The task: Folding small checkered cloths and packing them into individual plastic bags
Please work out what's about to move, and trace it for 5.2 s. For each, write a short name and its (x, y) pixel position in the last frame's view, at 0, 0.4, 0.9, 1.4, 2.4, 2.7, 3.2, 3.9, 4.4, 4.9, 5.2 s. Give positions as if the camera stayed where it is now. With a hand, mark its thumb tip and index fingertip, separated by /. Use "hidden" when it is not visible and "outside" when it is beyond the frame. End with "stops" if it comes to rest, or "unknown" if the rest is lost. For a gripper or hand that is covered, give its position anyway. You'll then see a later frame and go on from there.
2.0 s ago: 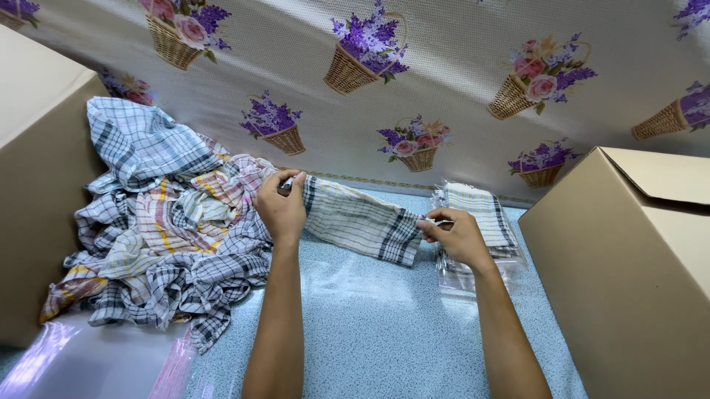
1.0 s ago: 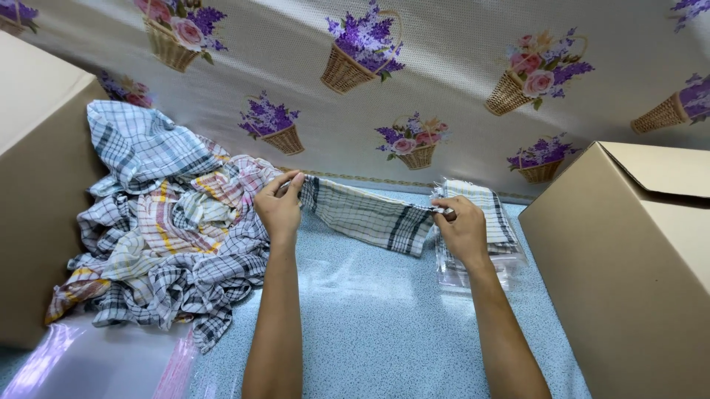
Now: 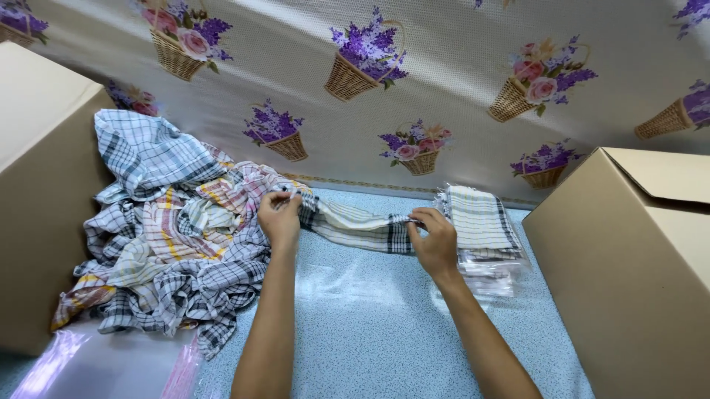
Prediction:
white checkered cloth with dark plaid borders: (355, 226) (349, 208) (358, 254) (359, 251) (354, 250) (344, 248) (362, 254) (351, 251) stops
left hand: (301, 199)/(289, 195) (287, 230)/(279, 223) (323, 264)/(325, 260) (342, 251)/(345, 230) (355, 262)/(318, 218) (415, 291)/(405, 268) (427, 281)/(426, 278) (382, 278)/(383, 287) (397, 273)/(395, 277) (403, 280)/(402, 284) (389, 281)/(386, 284)
right hand: (411, 222)/(410, 216) (416, 248)/(415, 244) (403, 300)/(411, 293) (364, 248)/(375, 230) (396, 238)/(404, 219) (405, 234)/(404, 215) (421, 226)/(421, 218) (389, 231)/(393, 219) (396, 227)/(393, 223) (411, 227)/(407, 224) (399, 230)/(399, 228)

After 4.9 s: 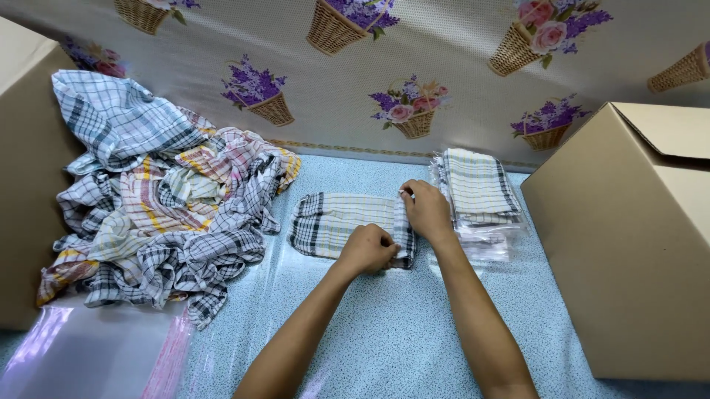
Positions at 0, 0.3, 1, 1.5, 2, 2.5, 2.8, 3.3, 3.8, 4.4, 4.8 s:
white checkered cloth with dark plaid borders: (348, 223) (346, 221) (351, 232) (343, 224) (381, 230) (376, 227) (373, 225) (373, 216) (372, 215) stops
left hand: (397, 250)/(396, 253) (383, 251)/(379, 253) (351, 205)/(352, 203) (307, 197)/(304, 196) (376, 221)/(372, 207) (361, 220)/(355, 203) (356, 194)/(355, 184) (357, 242)/(368, 233) (364, 247)/(374, 243) (386, 260)/(376, 247) (372, 242)/(371, 236)
right hand: (406, 195)/(401, 192) (394, 198)/(394, 196) (372, 207)/(391, 185) (358, 208)/(381, 187) (391, 194)/(386, 187) (395, 190)/(395, 193) (384, 193)/(388, 186) (393, 205)/(394, 200) (399, 213)/(400, 208) (400, 210)/(398, 208) (401, 200)/(397, 194)

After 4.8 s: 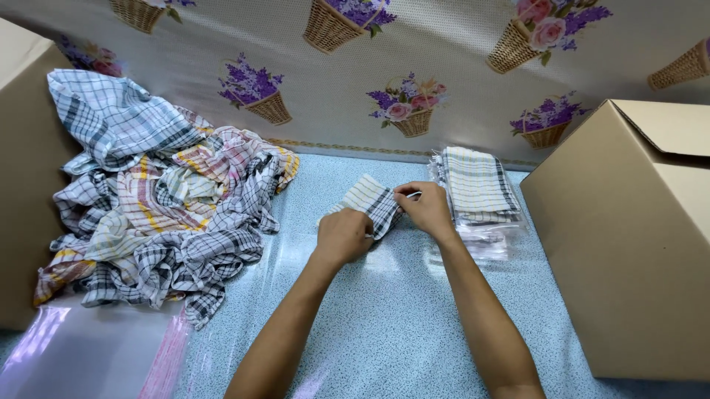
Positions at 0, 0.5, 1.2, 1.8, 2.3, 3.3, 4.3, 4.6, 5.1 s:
white checkered cloth with dark plaid borders: (369, 208) (371, 220) (371, 227) (370, 227) (362, 224) (365, 221) (364, 221) (368, 227) (366, 237)
left hand: (370, 240)/(368, 234) (352, 232)/(359, 224) (367, 218)/(377, 197) (391, 268)/(372, 198) (351, 194)/(359, 179) (350, 210)/(339, 189) (374, 220)/(348, 190) (382, 235)/(361, 192) (350, 208)/(354, 206)
right hand: (399, 199)/(395, 193) (398, 206)/(391, 202) (379, 206)/(375, 192) (377, 208)/(376, 200) (375, 188)/(381, 167) (368, 273)/(373, 213) (371, 249)/(373, 209) (385, 212)/(385, 194) (384, 210)/(382, 204)

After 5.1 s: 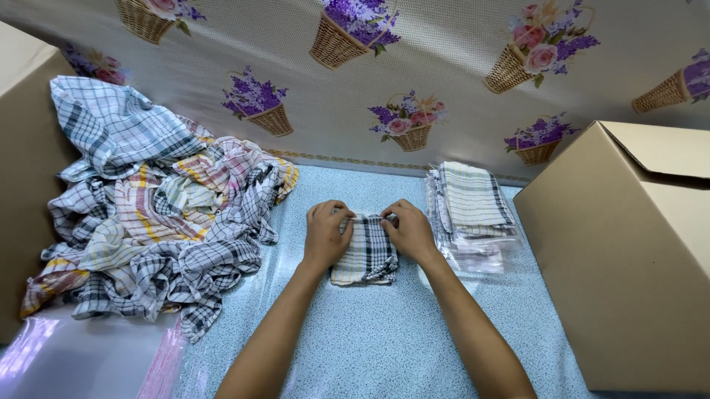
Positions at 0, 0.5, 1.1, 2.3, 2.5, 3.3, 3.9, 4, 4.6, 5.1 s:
white checkered cloth with dark plaid borders: (365, 249) (366, 247) (354, 239) (343, 244) (345, 241) (358, 236) (361, 227) (363, 226) (353, 224) (355, 225)
clear plastic bag: hidden hidden hidden (82, 384) (72, 391) (326, 244) (330, 245) (326, 235) (314, 229) (299, 213)
left hand: (350, 220)/(354, 218) (358, 226)/(364, 217) (358, 228)/(352, 205) (133, 339)/(133, 342) (120, 377)/(115, 366) (321, 202)/(325, 167) (325, 199)/(319, 184) (324, 190)/(312, 184) (313, 192)/(311, 189) (297, 186)/(285, 165)
right hand: (384, 222)/(382, 216) (379, 211)/(377, 199) (346, 237)/(362, 214) (347, 243)/(349, 241) (347, 243)/(350, 234) (355, 241)/(366, 217) (364, 234)/(372, 207) (364, 234)/(371, 208) (351, 230)/(359, 204) (354, 226)/(370, 205)

